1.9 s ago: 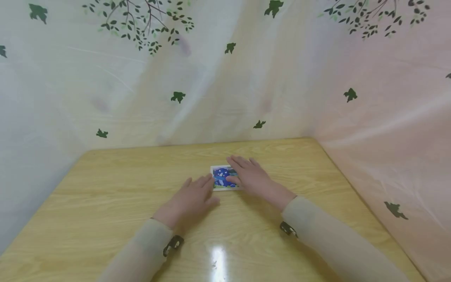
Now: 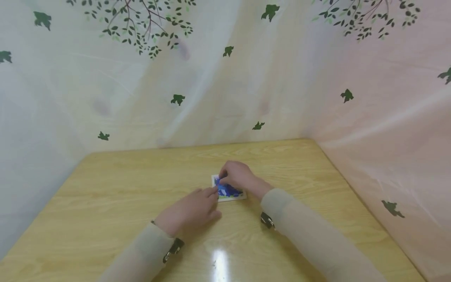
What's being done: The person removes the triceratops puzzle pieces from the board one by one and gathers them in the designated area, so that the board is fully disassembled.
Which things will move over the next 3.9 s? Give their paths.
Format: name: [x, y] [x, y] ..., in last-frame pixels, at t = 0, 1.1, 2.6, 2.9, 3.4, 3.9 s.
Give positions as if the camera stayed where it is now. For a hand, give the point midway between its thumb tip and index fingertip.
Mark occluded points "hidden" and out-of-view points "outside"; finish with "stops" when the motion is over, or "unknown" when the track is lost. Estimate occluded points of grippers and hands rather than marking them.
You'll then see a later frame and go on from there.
blue and pink puzzle piece: [218, 180] [219, 181] [234, 173] [244, 173] [251, 176] [252, 177]
right hand: [221, 181] [221, 178] [235, 168] [244, 169] [251, 171] [252, 174]

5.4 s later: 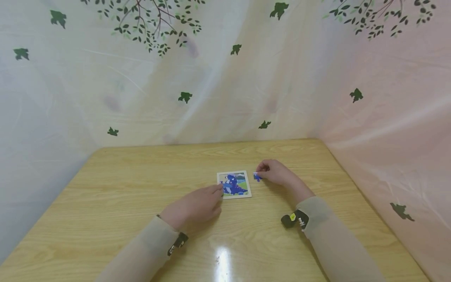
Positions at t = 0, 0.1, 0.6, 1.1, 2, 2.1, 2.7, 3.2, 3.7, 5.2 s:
dark blue and white puzzle piece: [233, 177] [233, 177] [233, 177] [233, 177] [233, 177] [233, 177] [231, 177] [231, 177] [231, 177] [239, 168]
right hand: [258, 173] [258, 173] [257, 173] [257, 173] [241, 166] [238, 167] [228, 176] [228, 179] [228, 179] [240, 166]

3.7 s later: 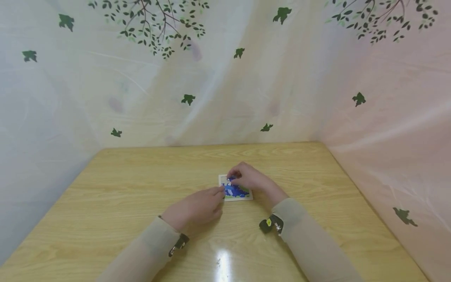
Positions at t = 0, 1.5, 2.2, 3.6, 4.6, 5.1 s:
dark blue and white puzzle piece: [233, 179] [241, 170] [263, 171] [269, 178] stops
right hand: [230, 181] [242, 168] [264, 168] [268, 175] [269, 175] [259, 167]

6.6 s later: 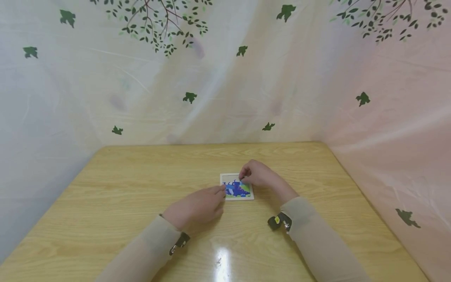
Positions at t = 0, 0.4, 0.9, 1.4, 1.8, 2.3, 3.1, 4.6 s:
teal and gray puzzle piece: [243, 179] [242, 177] [249, 169] [270, 167] [281, 173] [284, 177] stops
right hand: [242, 181] [240, 179] [247, 168] [269, 165] [279, 169] [283, 174] [283, 175] [229, 181]

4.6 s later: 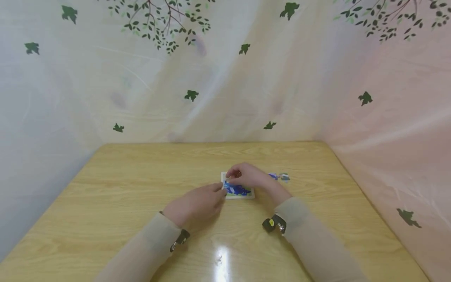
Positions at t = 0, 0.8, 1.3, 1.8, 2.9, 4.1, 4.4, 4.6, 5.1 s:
light blue puzzle piece: [229, 185] [229, 184] [230, 182] [236, 173] [264, 184] [264, 187] stops
right hand: [230, 179] [231, 183] [233, 181] [240, 171] [265, 180] [265, 185] [265, 185] [265, 184] [254, 176]

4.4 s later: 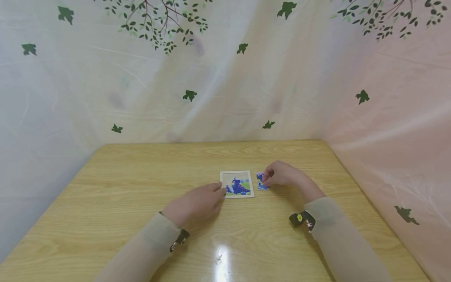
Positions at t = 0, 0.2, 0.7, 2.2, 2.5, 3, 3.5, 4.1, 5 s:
solid blue puzzle piece: [237, 184] [237, 184] [237, 184] [237, 184] [237, 184] [237, 182] [237, 182] [238, 182] [238, 172]
right hand: [264, 184] [264, 183] [253, 175] [237, 181] [237, 181] [237, 180] [238, 178] [238, 178] [240, 168]

